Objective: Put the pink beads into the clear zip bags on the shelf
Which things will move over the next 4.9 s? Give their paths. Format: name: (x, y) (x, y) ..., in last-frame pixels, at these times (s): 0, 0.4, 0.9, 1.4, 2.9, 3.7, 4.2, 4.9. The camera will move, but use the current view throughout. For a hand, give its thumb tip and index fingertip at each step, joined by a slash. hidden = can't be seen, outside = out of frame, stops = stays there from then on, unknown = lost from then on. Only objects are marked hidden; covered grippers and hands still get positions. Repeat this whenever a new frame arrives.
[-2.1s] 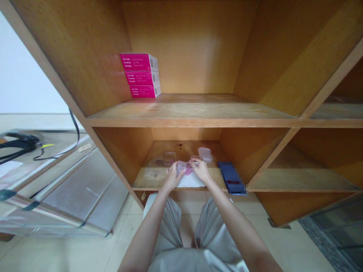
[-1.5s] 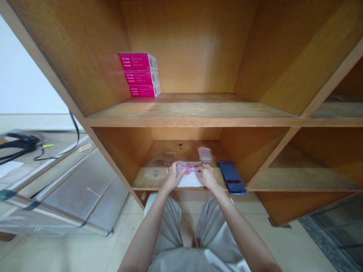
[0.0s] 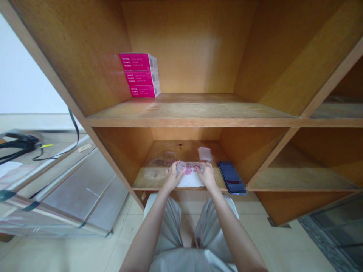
right hand: (198, 167)/(197, 167) (198, 172)/(196, 170) (197, 167)/(196, 168) (186, 162)/(184, 164) (200, 171)/(199, 173) (199, 167)/(198, 169) (187, 160)/(186, 163) (198, 168)/(199, 168)

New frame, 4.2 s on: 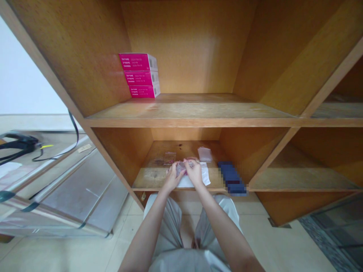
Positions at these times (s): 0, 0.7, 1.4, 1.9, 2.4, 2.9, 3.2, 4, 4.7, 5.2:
clear zip bag: (180, 168) (181, 167) (181, 167) (181, 167) (181, 168) (180, 167) (182, 166) (182, 175) stops
left hand: (184, 171)/(180, 163) (184, 171)/(180, 163) (184, 171)/(180, 163) (184, 171)/(180, 163) (184, 172)/(180, 163) (185, 170)/(180, 162) (188, 171)/(181, 161) (181, 168)/(181, 170) (183, 171)/(184, 171) (183, 170)/(183, 172)
right hand: (187, 160)/(186, 163) (199, 169)/(199, 169) (195, 172)/(196, 172) (196, 169)/(196, 170) (187, 166)/(185, 164) (187, 168)/(186, 169) (190, 167)/(188, 168) (190, 168)/(187, 169) (186, 171)/(185, 171) (186, 170)/(185, 173)

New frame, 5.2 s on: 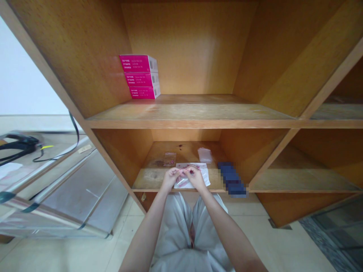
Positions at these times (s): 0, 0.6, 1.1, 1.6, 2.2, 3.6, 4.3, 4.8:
clear zip bag: (181, 178) (183, 177) (183, 175) (178, 165) (171, 157) stops
clear zip bag: hidden hidden hidden hidden (205, 155) (204, 154) (196, 153) (188, 165)
left hand: (182, 171)/(183, 173) (180, 170)/(183, 169) (178, 168)/(183, 173) (174, 164)/(175, 163) (168, 158)/(166, 156) (169, 160)/(166, 157) (169, 159)/(167, 160) (169, 158)/(168, 159)
right hand: (186, 171)/(185, 174) (188, 168)/(185, 171) (190, 167)/(188, 174) (192, 166)/(189, 167) (192, 166)/(190, 175) (202, 157)/(205, 154) (205, 157)/(204, 154) (196, 170)/(198, 170)

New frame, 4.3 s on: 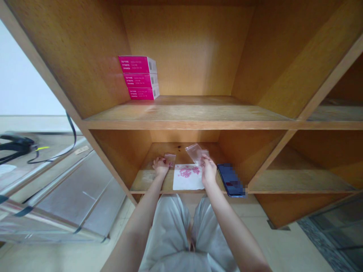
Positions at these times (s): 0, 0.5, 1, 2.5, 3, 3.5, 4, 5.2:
clear zip bag: (195, 154) (187, 166) (186, 165) (187, 172) (188, 172) (188, 172) (187, 176) (174, 170)
left hand: (168, 160)/(166, 161) (168, 160)/(167, 161) (183, 167)/(180, 164) (188, 170)/(191, 172) (190, 174)/(189, 177) (189, 174)/(190, 177) (190, 181)/(193, 168) (179, 173)/(176, 165)
right hand: (204, 158)/(203, 155) (195, 171)/(197, 171) (193, 172)/(195, 172) (191, 173)/(188, 169) (192, 174)/(190, 174) (193, 174)/(191, 173) (189, 175)/(187, 170) (194, 174)/(193, 171)

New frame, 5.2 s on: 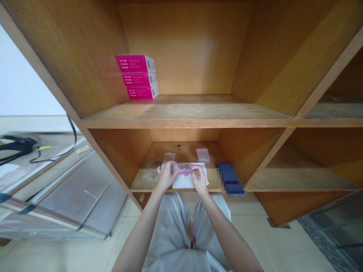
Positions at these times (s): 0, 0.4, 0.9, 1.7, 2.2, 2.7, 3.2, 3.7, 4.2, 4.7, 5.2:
right hand: (193, 172)/(192, 169) (196, 169)/(195, 167) (199, 172)/(199, 174) (193, 165)/(192, 165) (179, 166)/(176, 167) (191, 174)/(190, 174) (190, 175)/(189, 175) (186, 168)/(185, 169) (180, 168)/(177, 169) (199, 172)/(199, 172) (200, 172)/(199, 172)

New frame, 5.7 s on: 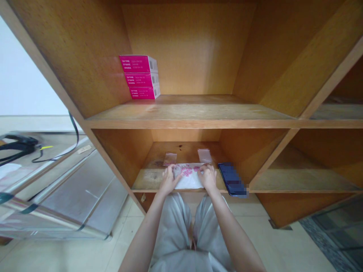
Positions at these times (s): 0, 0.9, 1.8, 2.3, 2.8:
right hand: (200, 170)/(199, 171) (201, 169)/(200, 170) (182, 168)/(180, 168) (190, 166)/(188, 167) unknown

